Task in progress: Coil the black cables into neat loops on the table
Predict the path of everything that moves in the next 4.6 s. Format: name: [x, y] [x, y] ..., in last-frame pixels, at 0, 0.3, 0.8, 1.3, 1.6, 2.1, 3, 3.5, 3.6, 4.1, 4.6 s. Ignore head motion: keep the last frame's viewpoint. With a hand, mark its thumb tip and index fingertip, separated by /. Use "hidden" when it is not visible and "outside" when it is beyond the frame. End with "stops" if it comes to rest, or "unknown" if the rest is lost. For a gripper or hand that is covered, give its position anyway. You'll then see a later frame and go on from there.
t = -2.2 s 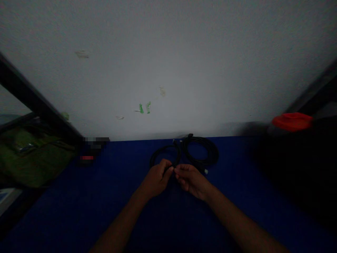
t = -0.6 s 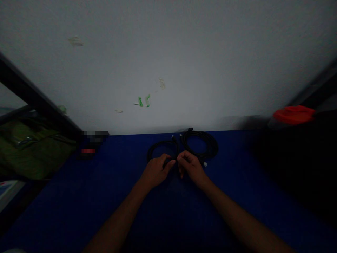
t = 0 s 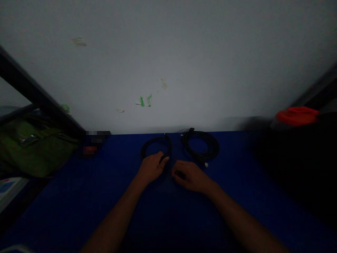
coiled black cable: [156, 150] [158, 150] [162, 156] [157, 157] stops
left hand: [168, 158]/[164, 162] [169, 158]/[161, 164] [172, 162]/[166, 173] [173, 158]/[170, 166] [176, 161]/[174, 167] [175, 160]/[172, 167] [175, 160]/[172, 166] [174, 160]/[170, 167] stops
right hand: [174, 176]/[174, 177] [176, 165]/[176, 168] [176, 158]/[177, 167] [175, 159]/[175, 167] [177, 161]/[176, 167] [175, 162]/[177, 166] [175, 161]/[175, 168] [174, 163]/[177, 169] stops

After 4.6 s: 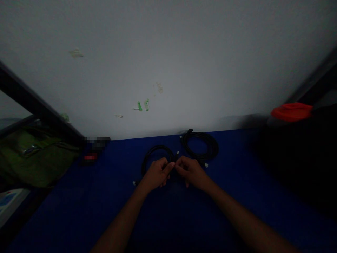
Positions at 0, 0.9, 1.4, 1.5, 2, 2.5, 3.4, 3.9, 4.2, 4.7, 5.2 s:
coiled black cable: [158, 162] [147, 158] [142, 144] [142, 145] [166, 152] [179, 149] [200, 144] stops
left hand: [175, 163]/[169, 170] [162, 156]/[157, 163] [145, 146]/[138, 161] [143, 146]/[136, 161] [151, 152]/[144, 165] [159, 148]/[165, 157] [170, 157]/[167, 167] [174, 162]/[170, 170] stops
right hand: [175, 167]/[178, 170] [175, 171]/[176, 173] [174, 176]/[174, 177] [173, 173]/[176, 177] [165, 186]/[165, 174] [176, 167]/[183, 167] [180, 158]/[184, 168] [176, 160]/[182, 167] stops

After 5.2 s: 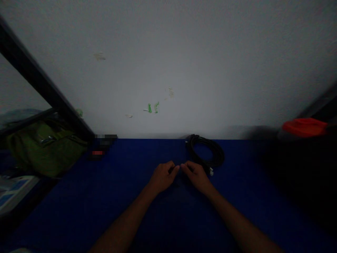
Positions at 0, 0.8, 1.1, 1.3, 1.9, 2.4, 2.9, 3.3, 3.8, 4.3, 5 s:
coiled black cable: [206, 151] [206, 151] [206, 151] [206, 151] [206, 150] [209, 147] [212, 143] [176, 152] [169, 156] [163, 158] [161, 156]
left hand: [179, 166]/[174, 174] [179, 165]/[174, 173] [178, 165]/[173, 173] [178, 165]/[173, 173] [178, 165]/[173, 173] [177, 163]/[171, 172] [177, 163]/[171, 172] [158, 150]/[169, 154] [159, 149]/[155, 158] unknown
right hand: [182, 165]/[185, 173] [183, 164]/[183, 173] [185, 165]/[185, 168] [191, 158]/[194, 151] [197, 154]/[198, 156] [205, 150]/[205, 148] [213, 148]/[209, 146] [183, 173]/[175, 171] [182, 166]/[178, 165] [177, 162]/[172, 162] [186, 161]/[183, 154]

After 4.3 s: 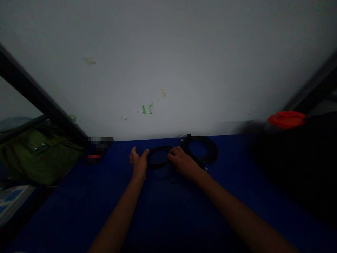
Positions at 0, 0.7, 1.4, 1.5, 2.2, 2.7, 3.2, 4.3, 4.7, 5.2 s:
right hand: [173, 160]/[168, 160] [181, 158]/[178, 152] [184, 170]/[184, 173] [182, 167]/[182, 168] [176, 163]/[176, 164] [174, 160]/[176, 164] [177, 163]/[176, 167] [175, 163]/[177, 172] [173, 161]/[176, 163] [176, 159]/[178, 163]

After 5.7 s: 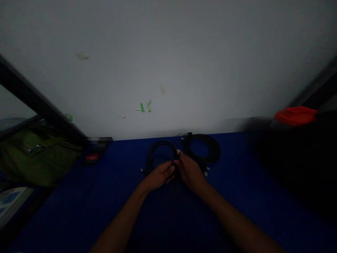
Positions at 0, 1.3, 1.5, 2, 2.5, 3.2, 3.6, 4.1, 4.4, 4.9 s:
left hand: [177, 167]/[177, 173] [174, 162]/[171, 166] [175, 162]/[171, 166] [167, 155]/[171, 166] [169, 157]/[171, 165] [171, 159]/[170, 166] [172, 159]/[171, 168] stops
right hand: [176, 161]/[175, 152] [178, 164]/[177, 163] [177, 163]/[176, 162] [176, 166]/[175, 169] [175, 165]/[169, 158] [175, 166]/[170, 160] [175, 165]/[174, 167] [174, 167]/[173, 167] [174, 167]/[171, 167] [173, 163]/[174, 166]

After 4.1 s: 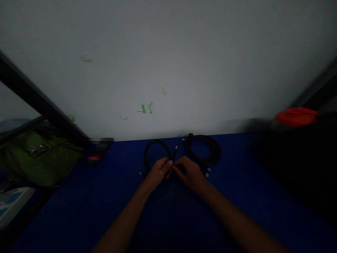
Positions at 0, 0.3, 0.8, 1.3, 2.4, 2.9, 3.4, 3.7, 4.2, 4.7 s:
coiled black cable: [158, 157] [157, 157] [157, 157] [158, 157] [159, 158] [159, 157] [156, 159] [156, 165] [165, 163] [165, 158]
left hand: [174, 160]/[171, 168] [174, 161]/[171, 167] [176, 161]/[172, 167] [173, 159]/[171, 167] [176, 162]/[172, 169] [174, 159]/[172, 165] [165, 153]/[166, 152] [162, 152]/[168, 151] [178, 171]/[175, 174] [174, 168]/[173, 173]
right hand: [175, 168]/[174, 168] [175, 167]/[173, 168] [174, 164]/[175, 167] [179, 165]/[176, 164] [174, 166]/[177, 169] [174, 166]/[176, 168] [170, 166]/[176, 172] [166, 172]/[170, 176] [176, 161]/[182, 169] [181, 157]/[180, 160]

